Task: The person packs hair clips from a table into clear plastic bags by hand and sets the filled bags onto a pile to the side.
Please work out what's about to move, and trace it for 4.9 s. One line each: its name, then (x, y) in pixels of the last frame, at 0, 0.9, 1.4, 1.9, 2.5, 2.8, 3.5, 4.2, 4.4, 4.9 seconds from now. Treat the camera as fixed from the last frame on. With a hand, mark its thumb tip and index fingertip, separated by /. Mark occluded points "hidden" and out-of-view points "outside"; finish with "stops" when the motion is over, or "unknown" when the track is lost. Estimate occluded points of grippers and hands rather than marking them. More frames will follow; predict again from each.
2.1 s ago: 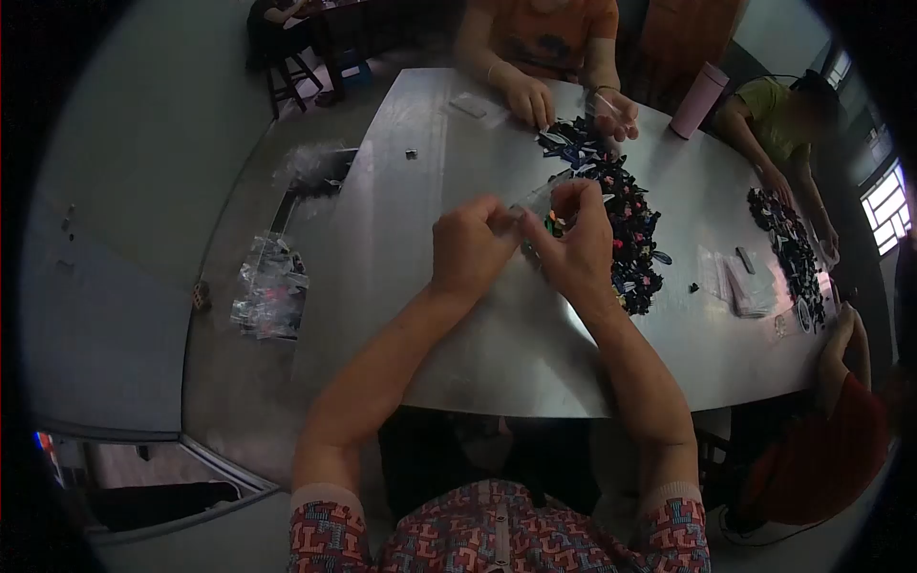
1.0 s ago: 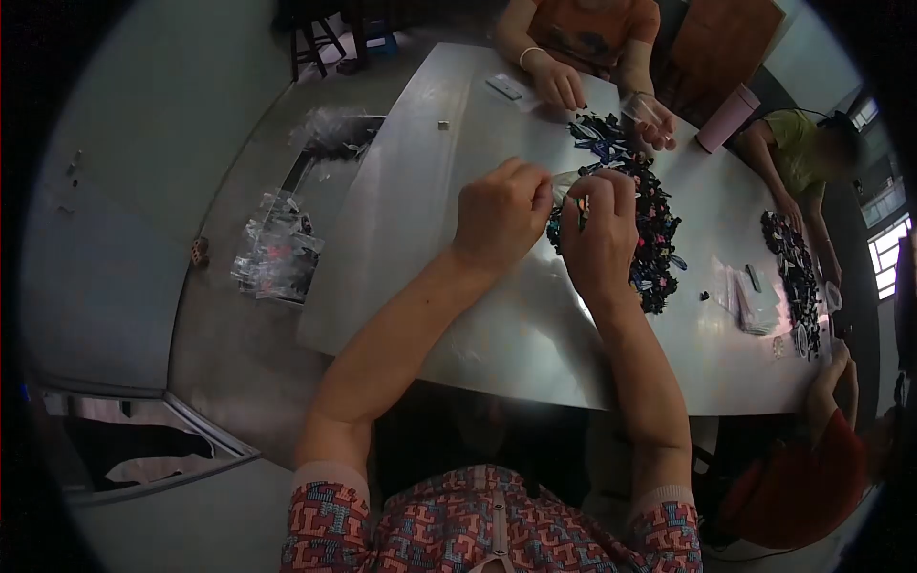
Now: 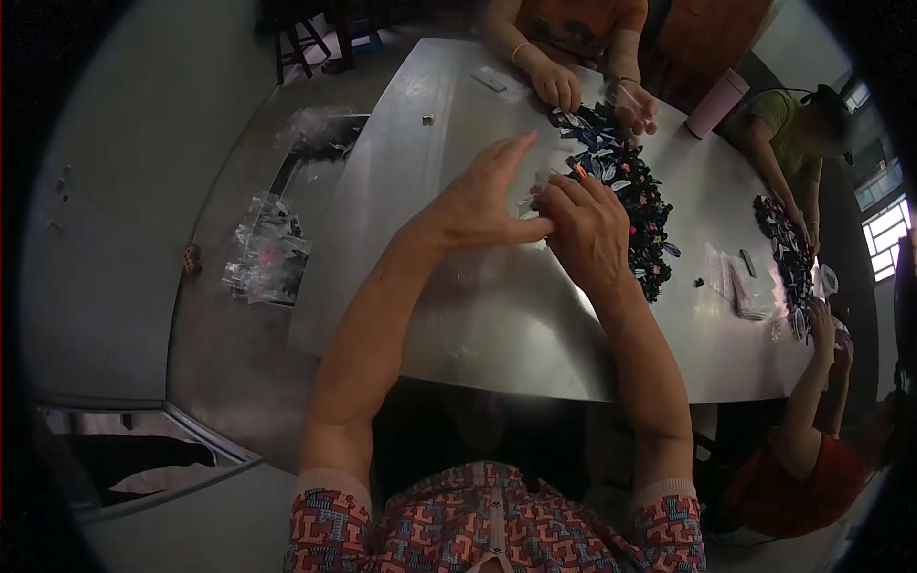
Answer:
clear plastic bag: (542, 186) (522, 210) (529, 203) (517, 190) stops
left hand: (539, 207)/(530, 130) (504, 242)/(532, 176) (514, 225)/(534, 182) (502, 219)/(524, 170) (508, 224)/(528, 175) stops
right hand: (548, 208)/(546, 192) (535, 237)/(511, 216) (538, 241)/(516, 209) (608, 201)/(617, 201) (615, 215)/(615, 213) (606, 223)/(611, 217) (632, 208)/(626, 203) (629, 196)/(624, 192) (636, 191)/(631, 188) (630, 221)/(627, 216)

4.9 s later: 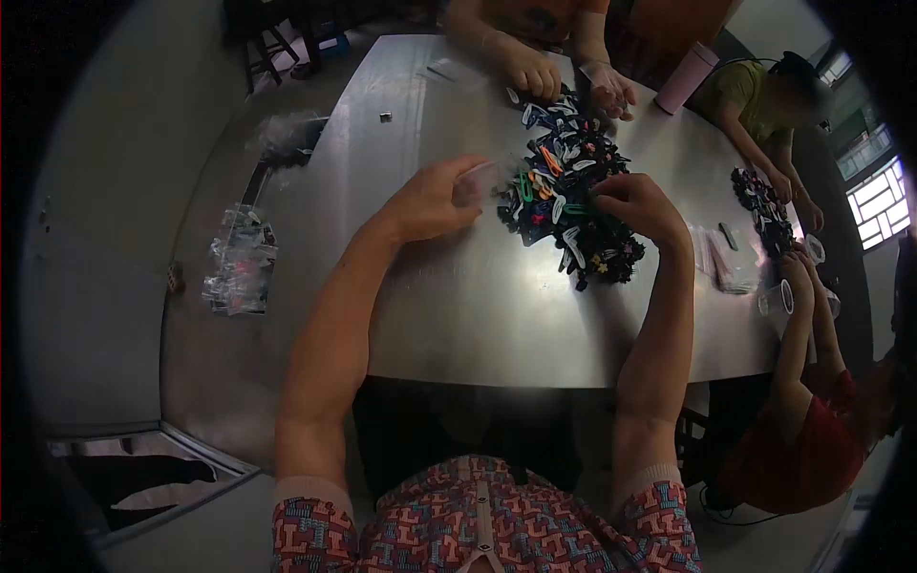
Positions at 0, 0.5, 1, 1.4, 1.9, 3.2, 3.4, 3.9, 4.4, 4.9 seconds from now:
clear plastic bag: (479, 183) (484, 184) (488, 185) (512, 196) (503, 190) (495, 177) stops
dark green hair clip: (579, 201) (586, 208) (579, 196) (521, 201) (498, 207) (492, 199) stops
left hand: (471, 214)/(485, 164) (476, 216)/(489, 164) (478, 210)/(492, 163) (483, 207)/(503, 165) (494, 226)/(504, 171) (504, 215)/(514, 165) stops
right hand: (596, 201)/(594, 196) (599, 212)/(602, 206) (595, 201)/(595, 196) (549, 212)/(550, 213) (567, 160)/(563, 163) (571, 187)/(570, 158) (600, 215)/(599, 202) (567, 221)/(566, 209) (581, 208)/(574, 201) (568, 224)/(564, 214)

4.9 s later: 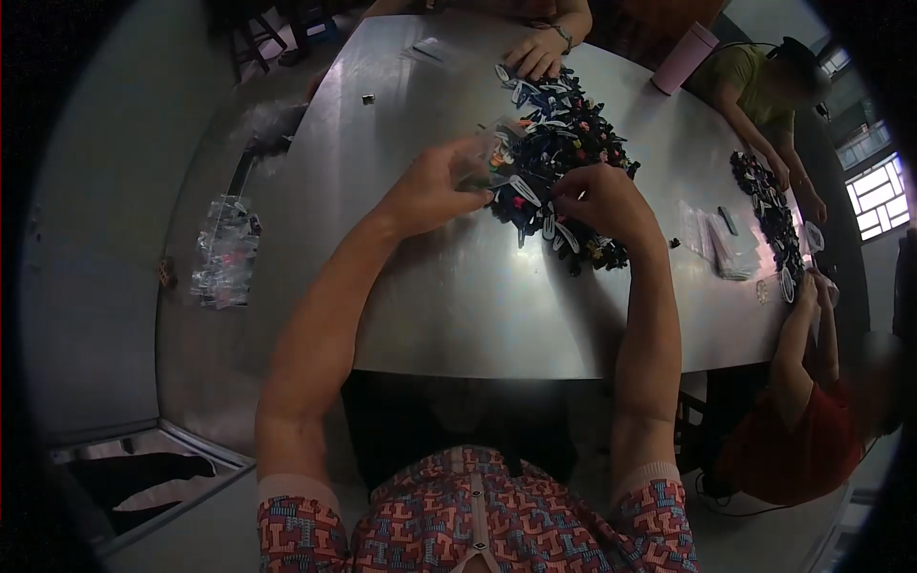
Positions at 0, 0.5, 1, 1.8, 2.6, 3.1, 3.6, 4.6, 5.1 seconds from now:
clear plastic bag: (480, 160) (489, 170) (490, 163) (477, 160) (478, 162) (480, 159) (492, 175) stops
dark green hair clip: (479, 179) (484, 192) (480, 184) (471, 173) (471, 175) (473, 176) (485, 194) stops
left hand: (488, 196)/(500, 144) (491, 206)/(499, 150) (492, 202)/(505, 150) (490, 196)/(502, 145) (491, 194)/(503, 143) (490, 200)/(501, 146) (495, 206)/(505, 150) (486, 160)/(492, 146) (493, 156)/(490, 138)
right hand: (560, 205)/(556, 195) (522, 176)/(519, 161) (560, 149)/(557, 139) (591, 198)/(585, 187) (558, 209)/(556, 197) (559, 208)/(560, 195) (519, 176)/(521, 156) (520, 153)/(513, 153) (515, 150)/(502, 150)

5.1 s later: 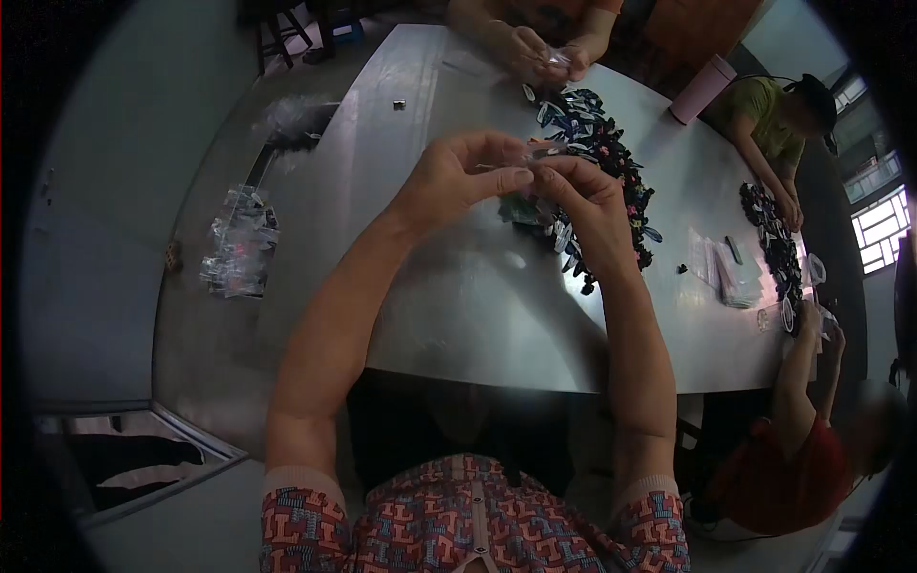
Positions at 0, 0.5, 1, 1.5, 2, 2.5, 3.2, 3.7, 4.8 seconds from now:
clear plastic bag: (527, 195) (525, 183) (521, 183) (267, 136) (271, 197) (259, 210) hidden hidden hidden
dark green hair clip: (517, 211) (511, 202) (508, 205) (267, 147) hidden hidden hidden hidden hidden
left hand: (525, 174)/(522, 156) (515, 165)/(512, 159) (512, 163)/(508, 155) (255, 113)/(254, 110) (268, 180)/(265, 180) (250, 197)/(243, 194) (256, 145)/(241, 122) (469, 161)/(464, 133) (460, 178)/(463, 153)
right hand: (546, 170)/(532, 168) (547, 169)/(536, 169) (561, 163)/(545, 161) (431, 285)/(426, 277) (424, 287)/(414, 272) (429, 290)/(417, 276) (424, 285)/(422, 276) (630, 196)/(627, 186) (737, 266)/(732, 268)

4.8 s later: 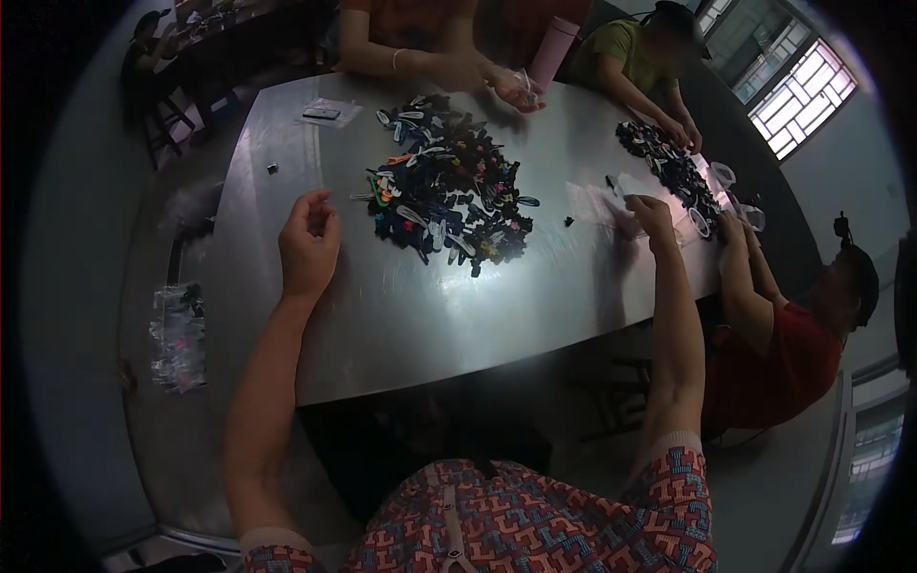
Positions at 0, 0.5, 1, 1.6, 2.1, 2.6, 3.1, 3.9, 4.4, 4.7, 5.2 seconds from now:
clear plastic bag: (622, 205) (627, 197) (402, 191) (392, 195) (389, 202) (390, 200) (382, 211) (369, 205) (369, 207) (374, 205) (377, 209)
left hand: (333, 216)/(329, 194) (344, 209)/(337, 187) (392, 214)/(397, 201) (377, 220)/(372, 218) (378, 214)/(373, 211) (376, 213)/(373, 210) (385, 212)/(357, 163) (363, 210)/(359, 169) (363, 214)/(354, 165) (370, 217)/(355, 165) (368, 199)/(352, 147)
right hand: (627, 198)/(625, 202) (634, 161)/(622, 164) (405, 158)/(398, 167) (408, 175)/(405, 165) (388, 201)/(393, 183) (397, 189)/(402, 181) (386, 196)/(388, 191) (373, 228)/(363, 195) (385, 216)/(369, 199) (389, 218)/(379, 206) (380, 212)/(367, 213)

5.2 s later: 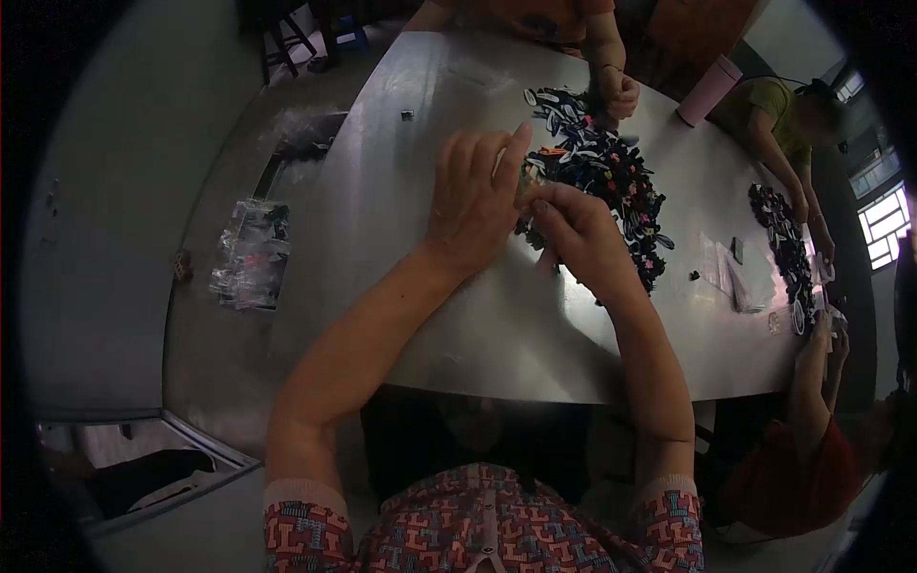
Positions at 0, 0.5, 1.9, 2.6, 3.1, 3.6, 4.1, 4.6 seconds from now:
clear plastic bag: (532, 203) (529, 222) (509, 184) (517, 201) (518, 201) (523, 221) stops
black and white snap hair clip: hidden hidden hidden (574, 201) (583, 178) (556, 190) (538, 215) (533, 231)
left hand: (522, 189)/(527, 128) (513, 201)/(538, 152) (494, 200)/(508, 142) (525, 231)/(533, 161) (527, 239)/(538, 163) (540, 256)/(548, 183) stops
right hand: (535, 208)/(516, 203) (532, 216)/(506, 183) (600, 205)/(597, 183) (572, 206)/(573, 197) (583, 184)/(568, 180) (562, 199)/(557, 175) (553, 225)/(549, 204) (543, 229)/(549, 219)

